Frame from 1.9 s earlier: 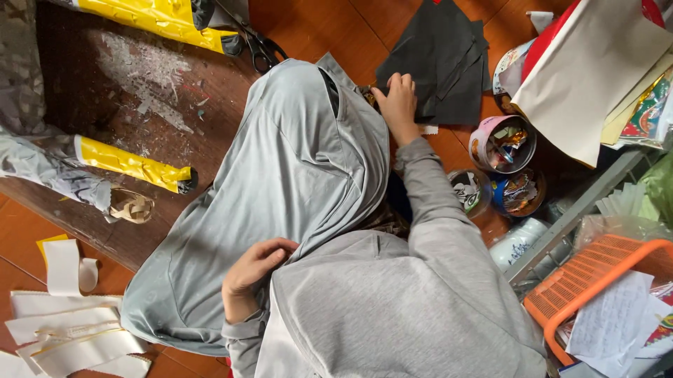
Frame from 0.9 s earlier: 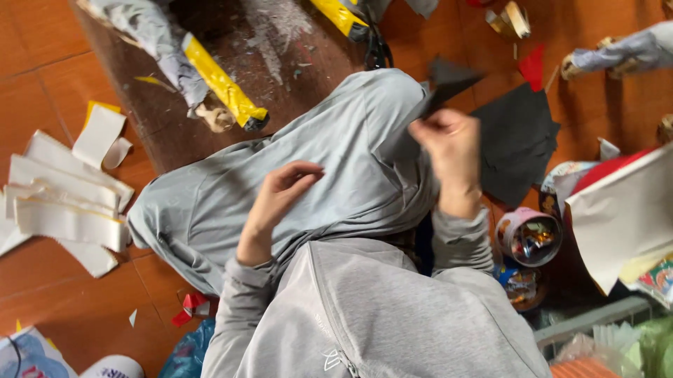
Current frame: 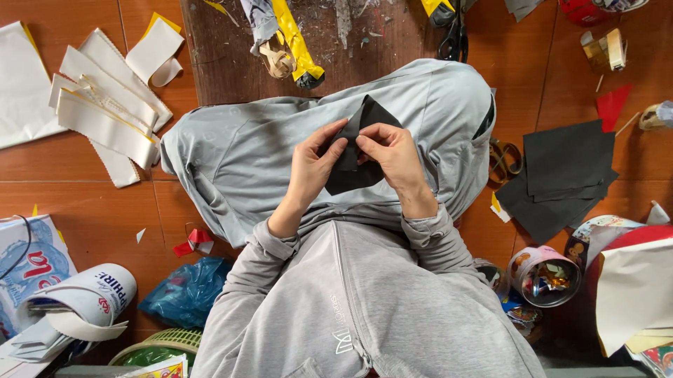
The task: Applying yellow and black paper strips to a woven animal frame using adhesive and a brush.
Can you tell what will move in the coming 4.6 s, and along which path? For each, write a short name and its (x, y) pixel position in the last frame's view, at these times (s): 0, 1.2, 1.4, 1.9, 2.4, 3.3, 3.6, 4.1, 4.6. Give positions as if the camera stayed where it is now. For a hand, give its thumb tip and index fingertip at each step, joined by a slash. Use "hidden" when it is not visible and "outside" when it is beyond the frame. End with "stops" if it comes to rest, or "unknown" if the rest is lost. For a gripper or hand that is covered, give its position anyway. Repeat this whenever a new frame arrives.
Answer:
black paper square: (357, 147) (354, 150) (354, 151) (354, 152) (352, 152) (352, 153) (372, 135) (336, 119) (376, 110)
black paper sheet: (364, 145) (362, 147) (362, 148) (363, 149) (361, 149) (361, 149) (383, 132) (406, 121) (444, 109)
left hand: (345, 142)/(346, 122) (340, 141)/(345, 127) (340, 142)/(345, 127) (340, 141)/(345, 127) (338, 142)/(343, 127) (339, 143)/(344, 128) (349, 150)/(345, 127) (299, 124)/(308, 126) (327, 135)/(331, 135)
right hand: (361, 138)/(358, 136) (363, 132)/(355, 134) (364, 132)/(356, 134) (361, 136)/(354, 136) (359, 138)/(354, 140) (359, 139)/(355, 139) (354, 142)/(352, 142) (445, 143)/(444, 144) (423, 160)/(427, 133)

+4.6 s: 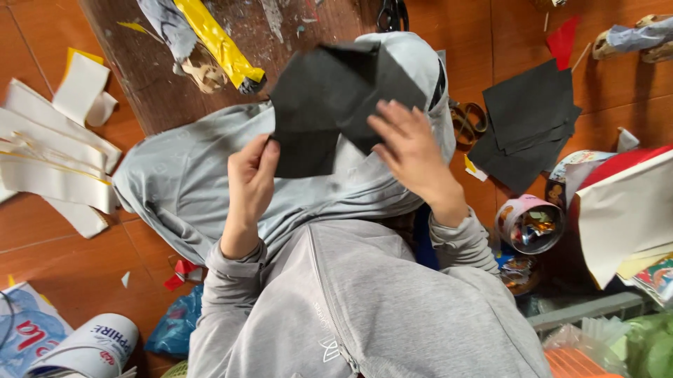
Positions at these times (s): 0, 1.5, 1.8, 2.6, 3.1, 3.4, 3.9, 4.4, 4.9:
black paper square: (313, 110) (340, 94) (307, 58) (349, 104) (361, 86) (365, 103) (298, 65) (270, 71) (281, 37)
black paper sheet: (381, 94) (501, 98) stops
left hand: (275, 145)/(280, 144) (337, 73)/(332, 67) (330, 71)/(324, 58) (353, 152)/(366, 141) (360, 124)/(340, 91) (356, 129)/(354, 123) (275, 129)/(269, 126) (260, 137)/(254, 113) (108, 117)/(61, 100)
right hand: (374, 148)/(372, 121) (354, 110)/(354, 88) (347, 104)/(348, 84) (383, 82)/(395, 50) (387, 113)/(394, 108) (391, 125)/(393, 121) (508, 114)/(539, 96) (302, 72)/(292, 54) (319, 34)/outside

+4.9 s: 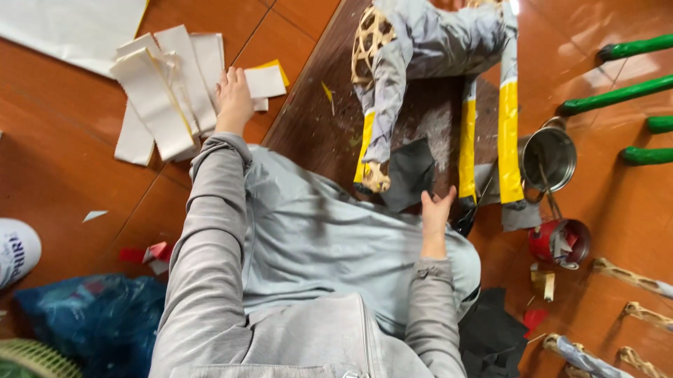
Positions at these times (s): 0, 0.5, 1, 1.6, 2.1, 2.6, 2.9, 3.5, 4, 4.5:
black paper square: (408, 173) (408, 173) (408, 173) (408, 173) (408, 173) (408, 173) (408, 173) (419, 183) (387, 214) (363, 200)
yellow strip with white backing: (263, 82) (246, 31) (341, 264) (383, 329) (340, 292) (397, 332) (397, 309) stops
white-backed paper strip: (263, 82) (246, 31) (341, 264) (383, 329) (340, 292) (397, 332) (397, 309) stops
paper-covered woven animal frame: (431, 47) (431, 47) (431, 47) (431, 47) (431, 47) (431, 47) (431, 47) (431, 47) (431, 47) (367, 128)
left hand: (250, 101)/(239, 66) (251, 72)/(223, 37) (318, 251)/(350, 230) (354, 274)/(373, 277) (358, 280)/(352, 267) (331, 237)/(323, 217) (356, 199)/(346, 170) (382, 215)/(381, 226) (375, 205)/(379, 206) (355, 200)/(358, 200)
right hand: (425, 191)/(451, 183) (436, 194)/(464, 182) (401, 226)/(420, 198) (424, 300)/(438, 303) (388, 288)/(389, 282) outside (479, 309)/(488, 299) (443, 196)/(445, 194) (379, 285)/(374, 281) outside

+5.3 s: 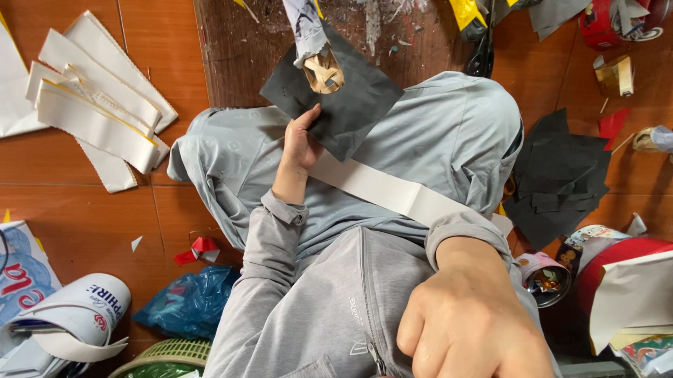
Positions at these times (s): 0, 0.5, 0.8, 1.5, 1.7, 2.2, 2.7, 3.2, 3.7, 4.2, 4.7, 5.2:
black paper square: (334, 97) (337, 96) (338, 96) (346, 90) (346, 87) (336, 79) (334, 77) (313, 86) (332, 77) (340, 66) (358, 82) (357, 82)
paper-covered woven animal frame: (307, 29) (275, 33) (269, 36) (255, 50) (250, 50) (234, 40) (192, 48) hidden outside outside outside outside
left hand: (314, 106)/(323, 103) (316, 107)/(327, 103) (316, 107)/(329, 103) (305, 98)/(323, 95) (303, 95)/(322, 89) (293, 97)/(322, 88) (296, 93)/(328, 87) (333, 104)/(339, 85) (315, 69)/(336, 60) (324, 64)/(330, 36) (330, 69)/(325, 35) (336, 66)/(330, 34)
right hand: outside/(507, 347) outside/(493, 342) outside/(492, 341) (396, 89)/(399, 83) (373, 129)/(385, 73) (338, 114)/(340, 90) (341, 127)/(343, 116) (323, 78)/(333, 77) (331, 57)/(342, 51) (338, 71)/(335, 28) (380, 112)/(382, 91) (338, 92)/(353, 60)

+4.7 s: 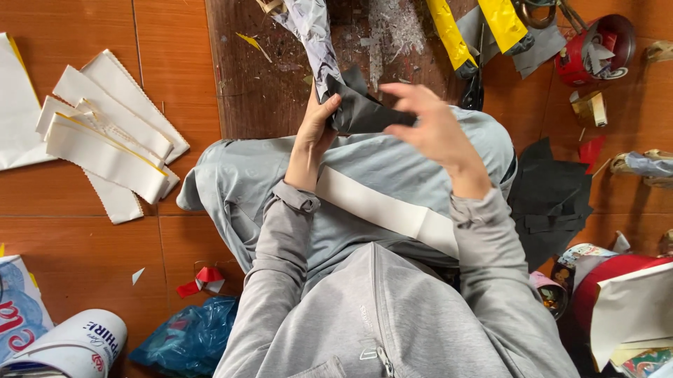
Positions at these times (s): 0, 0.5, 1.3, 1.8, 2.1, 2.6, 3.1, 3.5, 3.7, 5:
black paper square: (363, 107) (360, 108) (342, 116) (336, 99) (339, 98) (330, 93) (335, 91) (322, 77) (318, 61) (334, 106)
yellow strip with white backing: (405, 218) (405, 218) (405, 218) (405, 218) (405, 218) (429, 227) (443, 184) (634, 71) outside (412, 129)
paper-covered woven animal frame: (313, 31) (314, 24) (309, 27) (311, 34) (311, 32) outside outside outside outside (302, 7)
left hand: (336, 97)/(329, 68) (341, 94)/(333, 67) (322, 96)/(342, 79) (339, 89)/(347, 80) (337, 82)/(340, 62) (323, 78)/(333, 66) (328, 73)/(339, 55) (310, 56)/(328, 40) (301, 40)/(323, 24) (312, 88)/(340, 87)
right hand: (384, 132)/(387, 113) (343, 116)/(356, 89) (303, 67)/(334, 5) (327, 109)/(344, 55) (358, 116)/(371, 80) (369, 205)/(370, 184) (419, 170)/(416, 161) outside outside (379, 104)/(366, 83)

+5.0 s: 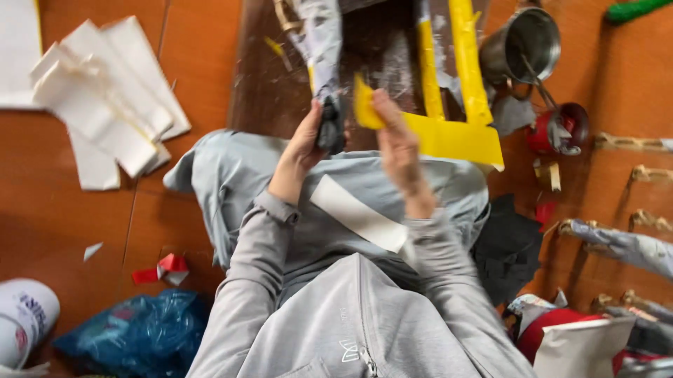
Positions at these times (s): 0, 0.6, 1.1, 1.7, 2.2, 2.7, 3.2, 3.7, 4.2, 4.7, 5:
black paper square: (331, 124) (331, 151) (331, 151) (335, 151) (336, 151) (340, 147) (339, 150) stops
yellow strip with white backing: (431, 136) (367, 145) (382, 139) (396, 120) (410, 127) (411, 131) (424, 135) (415, 136) (360, 122) (356, 38) (416, 91)
paper-covered woven animal frame: (324, 31) (327, 52) (327, 52) (330, 56) (333, 58) (332, 58) (336, 63) (330, 68) (335, 67) (327, 73) (331, 80)
left hand: (315, 103)/(340, 109) (277, 104)/(303, 107) (310, 119)/(313, 121) (314, 117)/(318, 120) (316, 126)/(320, 118) (337, 126)/(344, 122) (326, 123)/(339, 119) (321, 121)/(338, 133) (292, 128)/(261, 106) (364, 83)/(370, 55) (329, 113)/(316, 92)
right hand: (380, 127)/(373, 105) (334, 143)/(316, 123) (373, 137)/(359, 160) (381, 132)/(381, 122) (384, 134)/(382, 126) (385, 151)/(375, 159) (336, 126)/(371, 104) (326, 116)/(323, 113) (328, 117)/(320, 115) (340, 123)/(350, 103) (358, 112)/(346, 112)

